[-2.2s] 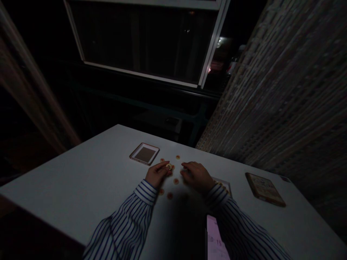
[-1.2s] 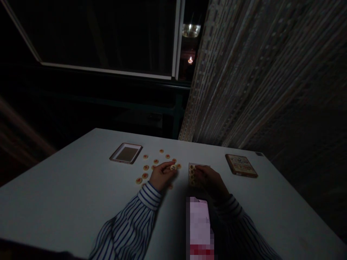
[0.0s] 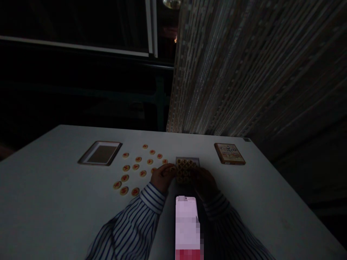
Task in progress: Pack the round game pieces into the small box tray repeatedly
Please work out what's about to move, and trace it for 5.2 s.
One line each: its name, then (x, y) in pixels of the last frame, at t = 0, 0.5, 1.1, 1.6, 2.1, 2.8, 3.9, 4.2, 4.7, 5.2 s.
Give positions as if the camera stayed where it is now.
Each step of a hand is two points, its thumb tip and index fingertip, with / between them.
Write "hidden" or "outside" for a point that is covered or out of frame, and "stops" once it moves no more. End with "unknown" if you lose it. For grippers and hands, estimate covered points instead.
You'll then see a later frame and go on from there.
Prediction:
left hand: (177, 173)/(175, 166) (176, 172)/(174, 167) (177, 171)/(176, 169) (178, 172)/(179, 169) (180, 174)/(180, 170) (179, 174)/(181, 173) stops
right hand: (192, 173)/(188, 171) (190, 177)/(186, 174) (188, 179)/(185, 176) (186, 181)/(183, 173) (186, 181)/(182, 174) (186, 181)/(183, 174) (199, 164)/(199, 160) stops

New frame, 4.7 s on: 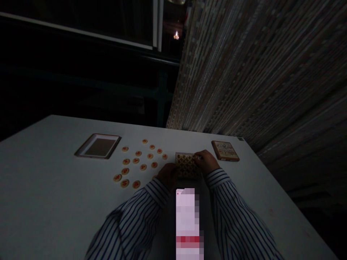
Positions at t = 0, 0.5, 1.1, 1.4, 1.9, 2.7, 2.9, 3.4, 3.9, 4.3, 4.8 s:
right hand: (196, 159)/(195, 155) (196, 159)/(195, 155) (197, 158)/(195, 156) (197, 158)/(195, 156) (196, 158)/(194, 156) (196, 158)/(195, 156) (196, 158)/(195, 156) (196, 158)/(195, 156) (198, 159)/(197, 156) (197, 163)/(198, 161) (196, 163)/(198, 161)

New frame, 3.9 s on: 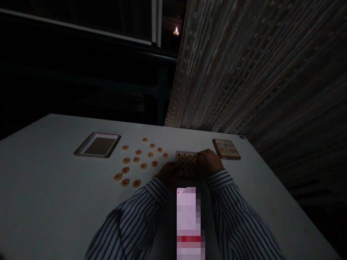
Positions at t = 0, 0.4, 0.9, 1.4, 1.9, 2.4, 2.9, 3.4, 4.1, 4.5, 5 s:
right hand: (199, 157)/(198, 155) (198, 162)/(199, 160) (196, 161)/(199, 160) (197, 161)/(198, 160) (199, 167)/(199, 164) (197, 168)/(199, 164) (201, 171)/(201, 166) (201, 174)/(200, 170) (196, 156)/(197, 155) stops

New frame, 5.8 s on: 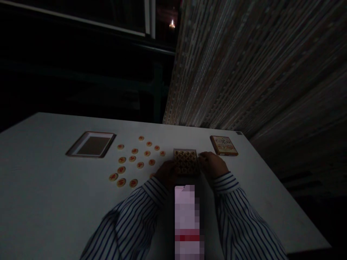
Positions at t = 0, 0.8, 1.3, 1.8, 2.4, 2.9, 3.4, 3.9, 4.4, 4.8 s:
left hand: (177, 168)/(178, 165) (176, 171)/(177, 165) (175, 171)/(177, 166) (176, 171)/(177, 166) (169, 162)/(170, 157) (135, 158)/(133, 152) (113, 171)/(111, 166) (127, 148)/(128, 144) (151, 161)/(153, 155) (154, 163)/(155, 158)
right hand: (200, 158)/(200, 155) (199, 168)/(196, 165) (199, 169)/(196, 165) (200, 167)/(198, 163) (206, 164)/(201, 163) (204, 164)/(200, 163) (208, 163)/(206, 159) (205, 155)/(203, 151) (193, 164)/(191, 161) (197, 164)/(196, 161)

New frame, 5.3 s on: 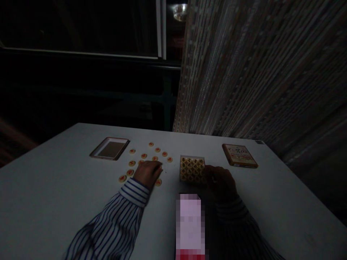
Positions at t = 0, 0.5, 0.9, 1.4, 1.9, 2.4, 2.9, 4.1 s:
round wooden game piece with red character: hidden hidden (159, 167) (159, 165) (158, 163) (161, 166) (166, 169) (189, 168)
left hand: (160, 168)/(162, 164) (160, 169)/(161, 166) (159, 168)/(160, 166) (160, 166)/(160, 160) (160, 165)/(158, 159) (163, 168)/(162, 162) (167, 172)/(166, 165) (191, 170)/(189, 164)

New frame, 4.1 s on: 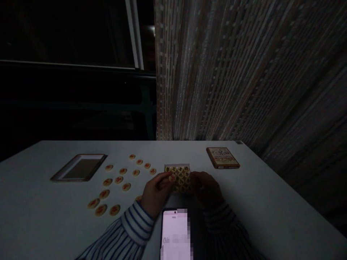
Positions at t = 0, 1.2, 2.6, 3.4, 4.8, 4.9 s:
left hand: (174, 181)/(173, 173) (179, 185)/(178, 178) (165, 178)/(166, 175) (163, 182)/(166, 175) stops
right hand: (193, 177)/(190, 178) (184, 185)/(179, 182) (189, 184)/(189, 177) (192, 189)/(191, 183) stops

